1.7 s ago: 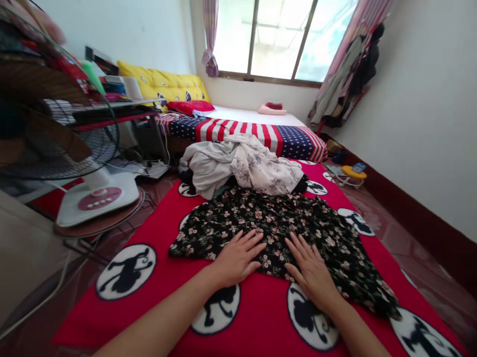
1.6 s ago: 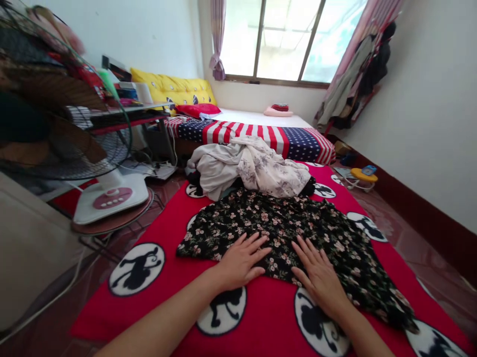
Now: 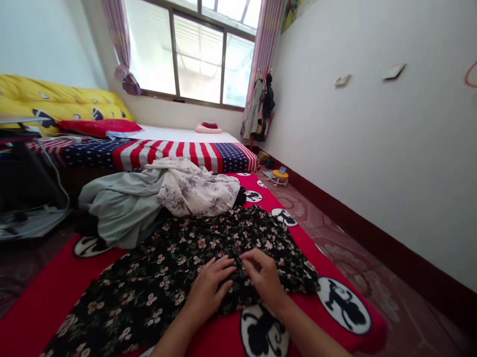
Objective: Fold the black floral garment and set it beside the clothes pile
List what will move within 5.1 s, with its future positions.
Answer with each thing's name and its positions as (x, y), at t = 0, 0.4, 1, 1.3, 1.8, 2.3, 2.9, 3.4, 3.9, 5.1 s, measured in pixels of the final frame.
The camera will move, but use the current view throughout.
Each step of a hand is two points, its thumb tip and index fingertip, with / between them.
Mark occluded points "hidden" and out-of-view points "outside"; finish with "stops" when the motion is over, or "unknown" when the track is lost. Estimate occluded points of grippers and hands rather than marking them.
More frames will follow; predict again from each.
black floral garment: (205, 260) (208, 254) (206, 262) (201, 268) (207, 266) (213, 266) (203, 276) (208, 269) (208, 265) (208, 265)
left hand: (230, 279)/(239, 268) (230, 281)/(238, 270) (223, 271)/(229, 257) (204, 258)/(205, 242) (174, 264)/(161, 248) (185, 263)/(179, 261) (143, 241)/(142, 233) (128, 286)/(124, 269) (126, 279)/(123, 269) (222, 284)/(225, 261)
right hand: (246, 257)/(241, 259) (258, 221)/(262, 212) (274, 176)/(275, 180) (255, 176)/(257, 181) (269, 248)/(257, 235) (265, 253)/(261, 236) (277, 240)/(273, 237) (278, 265)/(272, 260) (281, 269)/(271, 261) (278, 256)/(271, 250)

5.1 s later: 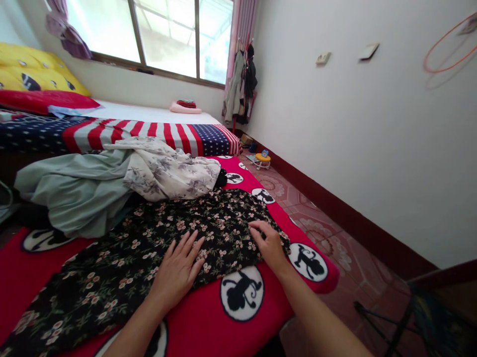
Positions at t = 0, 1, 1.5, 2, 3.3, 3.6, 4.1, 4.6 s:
black floral garment: (183, 243) (183, 243) (183, 241) (181, 242) (175, 244) (171, 248) (179, 251) (176, 252)
left hand: (202, 259)/(205, 239) (202, 259)/(206, 239) (202, 258)/(206, 237) (202, 258)/(206, 237) (204, 257)/(205, 238) (197, 254)/(197, 235) (155, 238)/(152, 219) (111, 246)/(125, 243)
right hand: (254, 229)/(249, 225) (225, 246)/(225, 235) (218, 180)/(221, 179) (219, 179)/(222, 178) (182, 192)/(180, 193) (190, 201)/(186, 201) (208, 219)/(205, 211) (210, 196)/(206, 196)

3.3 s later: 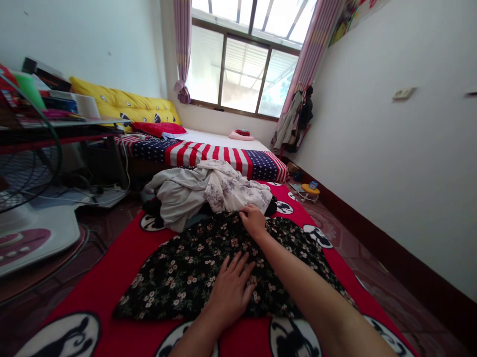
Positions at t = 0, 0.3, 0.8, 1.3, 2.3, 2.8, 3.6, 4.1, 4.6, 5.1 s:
black floral garment: (231, 260) (231, 263) (235, 268) (233, 269) (238, 272) (238, 272) (235, 257) (236, 270) stops
left hand: (255, 284)/(256, 264) (248, 278)/(250, 258) (216, 248)/(216, 230) (188, 243)/(196, 244) (192, 243)/(199, 245) (195, 243)/(200, 243) (181, 191)/(181, 187) (162, 236)/(168, 238) (228, 255)/(237, 242) (232, 252)/(235, 249)
right hand: (241, 212)/(239, 212) (248, 222)/(244, 221) (260, 245)/(258, 236) (265, 222)/(260, 221) (317, 241)/(319, 244) (301, 252)/(298, 252) (302, 209)/(304, 209) (307, 269)/(308, 269) (302, 233)/(298, 223) (308, 233)/(305, 228)

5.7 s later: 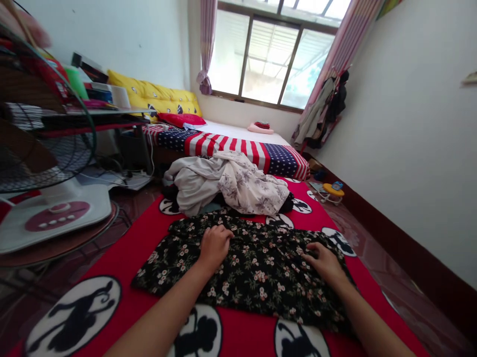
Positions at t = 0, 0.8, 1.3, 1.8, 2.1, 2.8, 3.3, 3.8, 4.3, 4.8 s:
black floral garment: (250, 266) (254, 266) (254, 270) (258, 271) (259, 270) (259, 271) (262, 271) (262, 271) (262, 271) (253, 272)
left hand: (229, 237)/(234, 238) (203, 229)/(208, 231) (183, 228)/(185, 228) (202, 239)/(195, 237) (187, 226)/(189, 216) (188, 218)/(185, 217) (180, 216)/(179, 206) (215, 247)/(218, 233) (240, 270)/(244, 250) (255, 283)/(259, 254)
right hand: (304, 253)/(306, 249) (291, 252)/(291, 255) (269, 264)/(273, 271) (266, 263)/(271, 272) (266, 263)/(272, 272) (266, 263)/(271, 271) (266, 262)/(271, 271) (272, 265)/(272, 266) (333, 324)/(337, 312) (370, 278)/(372, 286)

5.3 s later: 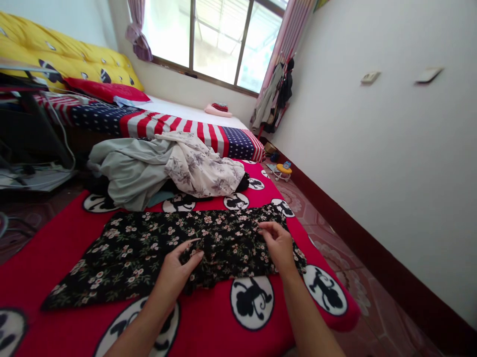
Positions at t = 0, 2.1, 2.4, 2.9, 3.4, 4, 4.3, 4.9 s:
left hand: (205, 251)/(202, 242) (143, 213)/(139, 209) (137, 209)/(137, 204) (143, 250)/(146, 239) (131, 245)/(134, 240) (209, 229)/(215, 223) (223, 219)/(230, 214) (236, 230)/(231, 213)
right hand: (263, 230)/(259, 227) (263, 215)/(263, 218) (256, 215)/(257, 213) (216, 256)/(217, 261) (227, 249)/(223, 251) (277, 219)/(272, 214) (273, 204)/(274, 209) (263, 205)/(270, 196)

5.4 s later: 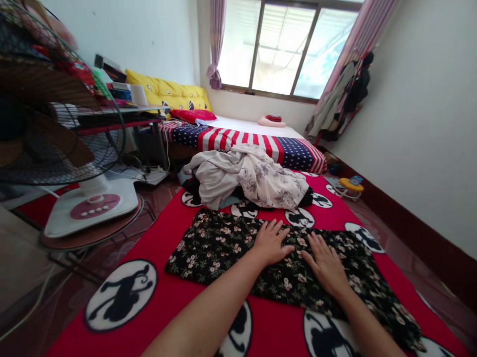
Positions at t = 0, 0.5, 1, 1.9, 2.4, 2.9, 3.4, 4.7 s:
black floral garment: (279, 260) (279, 260) (279, 260) (316, 260) (342, 275) (341, 275) (334, 271) hidden
left hand: (296, 246)/(289, 228) (221, 226)/(222, 213) (188, 212)/(193, 210) (189, 215)/(190, 212) unknown
right hand: (305, 251)/(307, 235) (305, 251)/(308, 236) (210, 275)/(218, 237) (286, 220)/(279, 214) (395, 280)/(391, 276) (354, 251)/(348, 244) (370, 240)/(368, 242) unknown

